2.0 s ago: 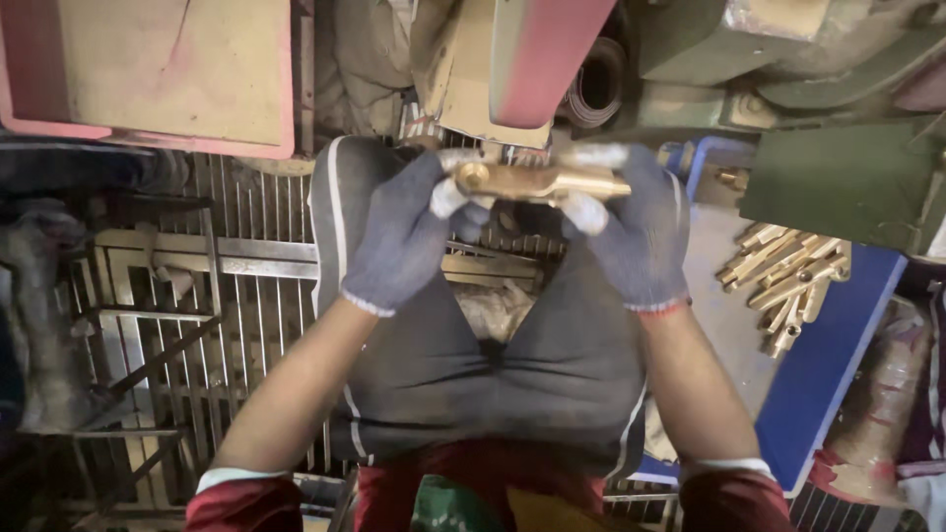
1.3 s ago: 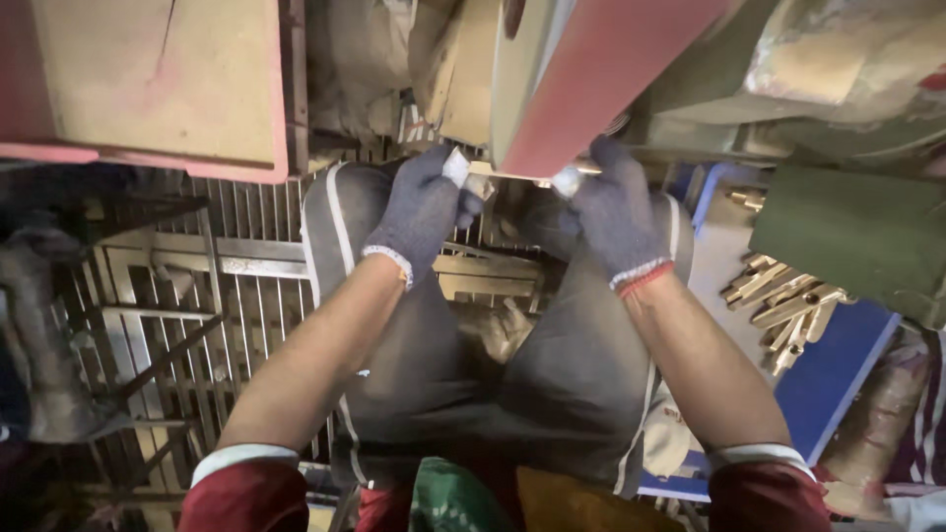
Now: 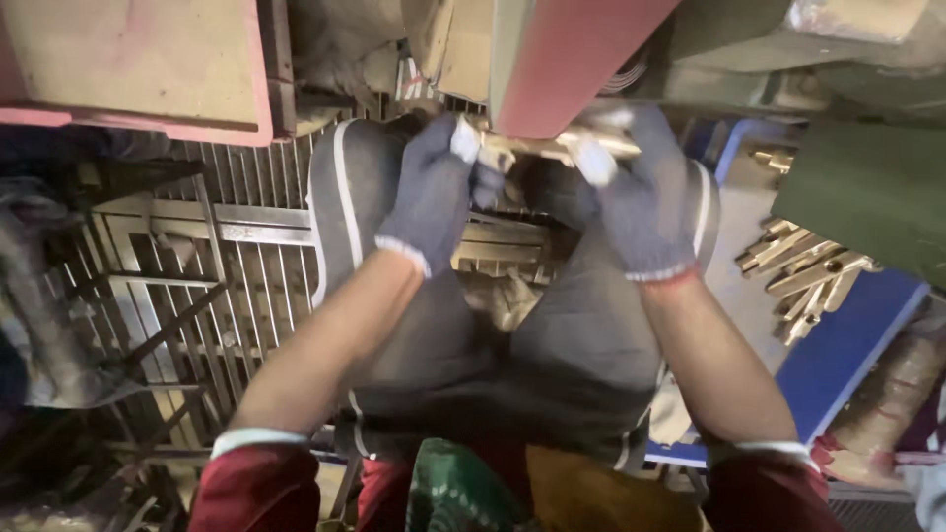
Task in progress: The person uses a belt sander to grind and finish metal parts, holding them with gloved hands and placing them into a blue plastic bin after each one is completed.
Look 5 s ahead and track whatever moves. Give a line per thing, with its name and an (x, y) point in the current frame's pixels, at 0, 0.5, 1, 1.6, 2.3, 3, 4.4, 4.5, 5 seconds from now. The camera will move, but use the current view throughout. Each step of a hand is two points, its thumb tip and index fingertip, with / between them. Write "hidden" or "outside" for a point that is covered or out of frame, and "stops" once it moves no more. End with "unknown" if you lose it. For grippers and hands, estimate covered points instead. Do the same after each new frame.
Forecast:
brass handle part: (550, 148) (561, 153) (559, 161) (571, 156) (559, 152) (549, 165) (564, 291) (572, 323) (579, 209)
left hand: (473, 139)/(487, 139) (479, 146)/(493, 143) (492, 152)/(503, 145) (502, 156)/(510, 142) (478, 160)/(491, 142) (467, 156)/(484, 153) (465, 254)/(500, 235) (469, 292)/(513, 260) (487, 196)/(510, 176)
right hand: (579, 148)/(590, 130) (591, 143)/(594, 131) (582, 153)/(592, 137) (606, 152)/(605, 145) (592, 151)/(598, 136) (577, 153)/(589, 140) (588, 310)/(622, 269) (598, 349)/(640, 305) (594, 226)/(612, 191)

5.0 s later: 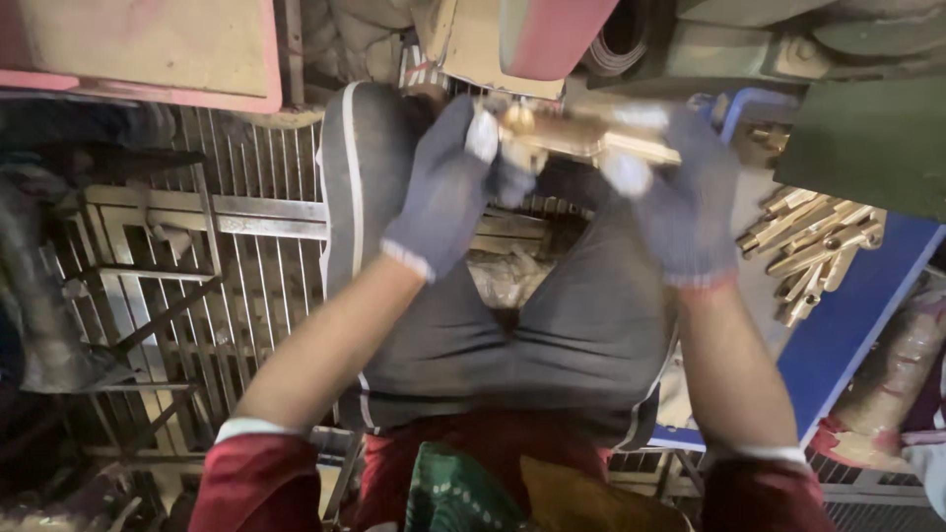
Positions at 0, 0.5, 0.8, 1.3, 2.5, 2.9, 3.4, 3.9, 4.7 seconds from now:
brass handle part: (585, 137) (554, 105) (573, 176) (549, 292) (517, 162) (520, 164) (519, 231) (534, 133) (515, 193)
left hand: (490, 125)/(513, 106) (488, 80)/(504, 88) (485, 104)/(517, 120) (498, 197)/(559, 189) (511, 91)/(534, 120) (502, 105)/(530, 121) (507, 224)/(537, 203) (523, 109)/(531, 105) (503, 148)/(524, 161)
right hand: (601, 154)/(620, 116) (598, 69)/(594, 71) (604, 187)/(617, 150) (514, 376)/(590, 317) (496, 155)/(483, 159) (501, 119)/(491, 126) (508, 276)/(494, 251) (508, 155)/(495, 139) (491, 203)/(482, 205)

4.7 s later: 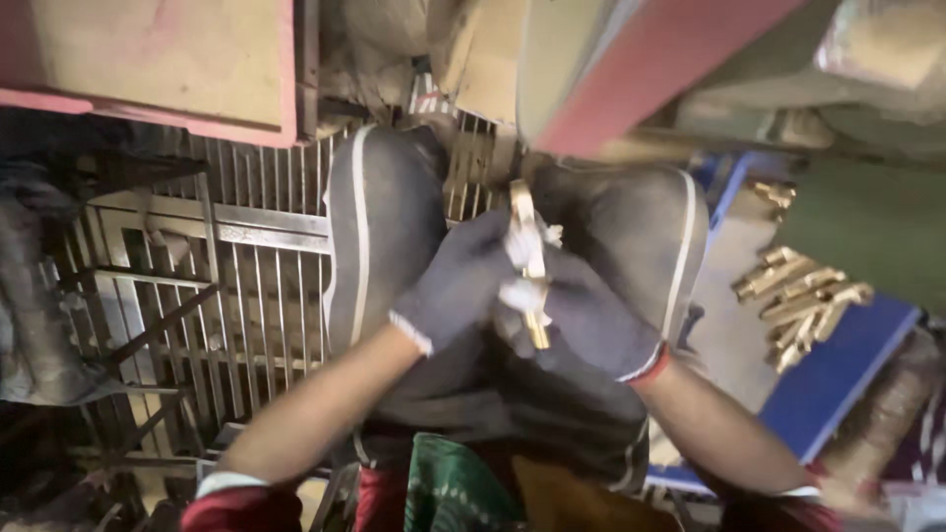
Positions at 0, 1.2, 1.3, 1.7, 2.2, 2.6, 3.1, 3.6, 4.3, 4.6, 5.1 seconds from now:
brass handle part: (529, 263) (252, 74) stops
brass handle part: hidden hidden hidden hidden (758, 337) (571, 320) (554, 164) (545, 155) (548, 171) (572, 320) (576, 363)
left hand: (524, 233)/(542, 241) (309, 164)/(309, 139) (322, 191)/(318, 172) (393, 235)/(371, 211) (560, 325)/(568, 272) (558, 312)/(559, 257) (552, 131)/(530, 99) (540, 117)/(538, 99) (526, 119)/(523, 135) (549, 299)/(579, 235) (543, 394)/(562, 284)
right hand: (509, 289)/(499, 285) (766, 288)/(785, 314) (751, 275)/(767, 293) (732, 242)/(749, 251) (711, 382)/(714, 362) (585, 374)/(594, 319) (568, 220)/(556, 201) (558, 209)/(544, 203) (574, 223)/(550, 228) (550, 397)/(593, 330) (594, 417)/(600, 345)

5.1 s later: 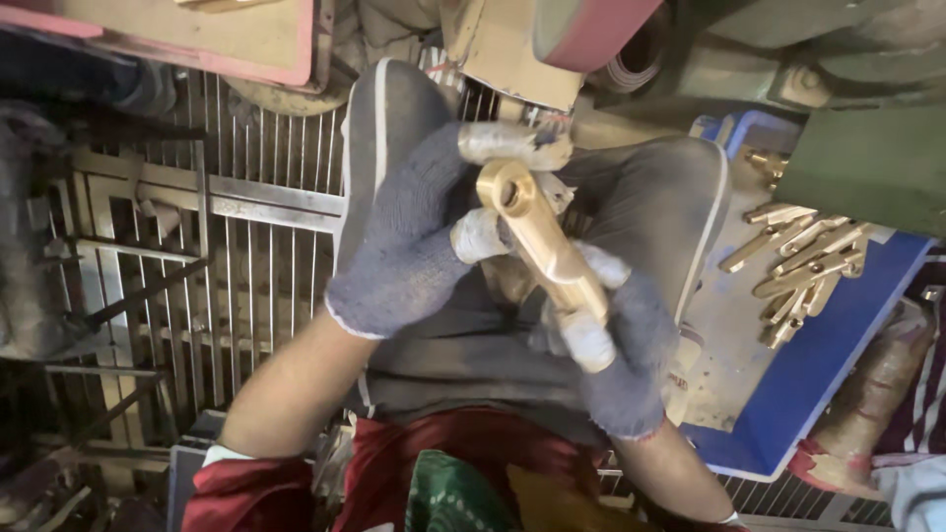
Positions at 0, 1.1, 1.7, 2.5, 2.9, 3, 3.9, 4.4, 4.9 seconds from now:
brass handle part: (544, 244) (560, 106) (567, 93) (577, 99) (592, 92) (575, 99) (602, 99) (580, 104) (583, 95)
left hand: (502, 227)/(526, 143) (487, 80)/(507, 83) (488, 71)/(501, 83) (498, 82)/(514, 82) (508, 95)/(519, 68) (504, 97)/(514, 73) (517, 97)/(528, 83) (509, 95)/(518, 81) (504, 89)/(515, 77)
right hand: (565, 314)/(573, 251) (578, 86)/(588, 67) (598, 83)/(607, 68) (619, 85)/(623, 80) (631, 80)/(639, 62) (615, 81)/(621, 70) (638, 101)/(639, 94) (607, 112)/(617, 96) (605, 104)/(604, 82)

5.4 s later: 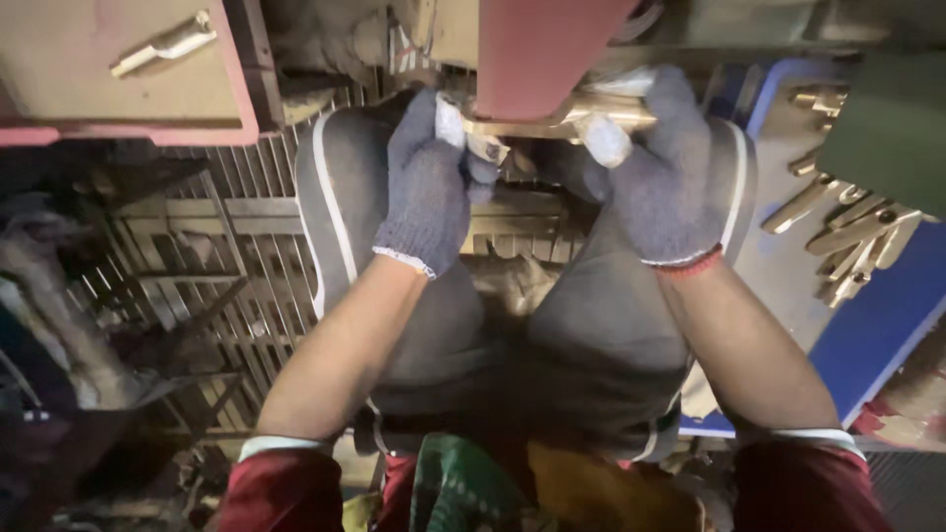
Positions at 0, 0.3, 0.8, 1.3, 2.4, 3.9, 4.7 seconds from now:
brass handle part: (553, 121) (551, 124) (540, 133) (486, 123) (541, 470) (506, 427) (506, 200)
left hand: (458, 135)/(467, 112) (451, 140)/(462, 115) (444, 153)/(451, 123) (438, 139)/(444, 107) (454, 359)/(515, 318) (462, 316)/(503, 283) (500, 184)/(519, 160)
right hand: (580, 131)/(592, 101) (576, 117)/(583, 101) (561, 131)/(574, 104) (557, 118)/(556, 73) (576, 430)/(569, 438) (522, 443)/(572, 377) (496, 226)/(479, 209)

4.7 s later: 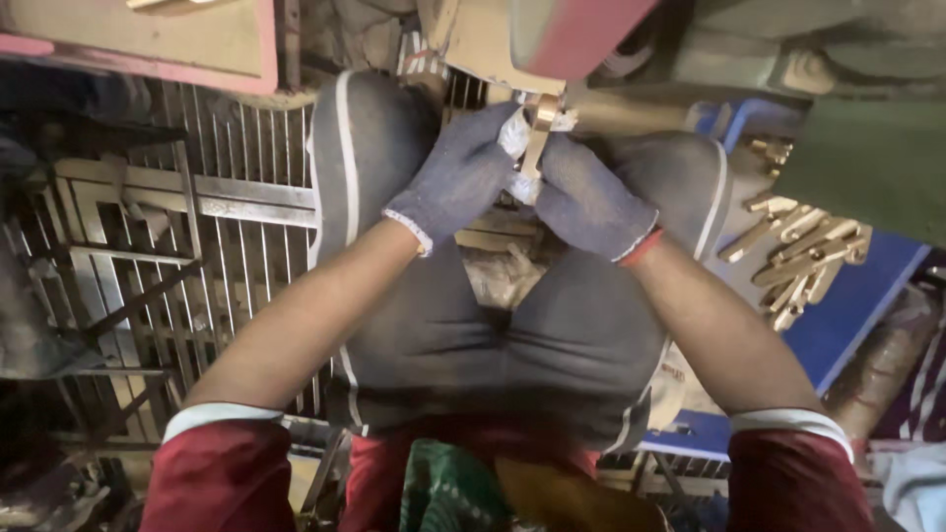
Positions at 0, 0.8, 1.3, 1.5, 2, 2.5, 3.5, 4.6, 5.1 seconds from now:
brass handle part: (537, 145) (537, 167) (529, 197) (540, 126) (516, 155) (495, 218) (210, 1) stops
brass handle part: (754, 236) (754, 236) (754, 236) (754, 236) (754, 236) (754, 236) (754, 236) (541, 213) (516, 151)
left hand: (527, 136)/(545, 119) (518, 131)/(539, 142) (513, 188)/(538, 159) (524, 114)/(537, 93) (508, 91)/(525, 104) (507, 178)/(517, 161) (318, 102)/(326, 83) (603, 243)/(608, 180) (505, 184)/(511, 113)
right hand: (516, 179)/(501, 161) (516, 152)/(502, 152) (523, 218)/(509, 187) (516, 165)/(503, 138) (505, 116)/(487, 124) (489, 240)/(480, 222) (717, 251)/(735, 257) (646, 323)/(691, 278) (541, 239)/(553, 190)

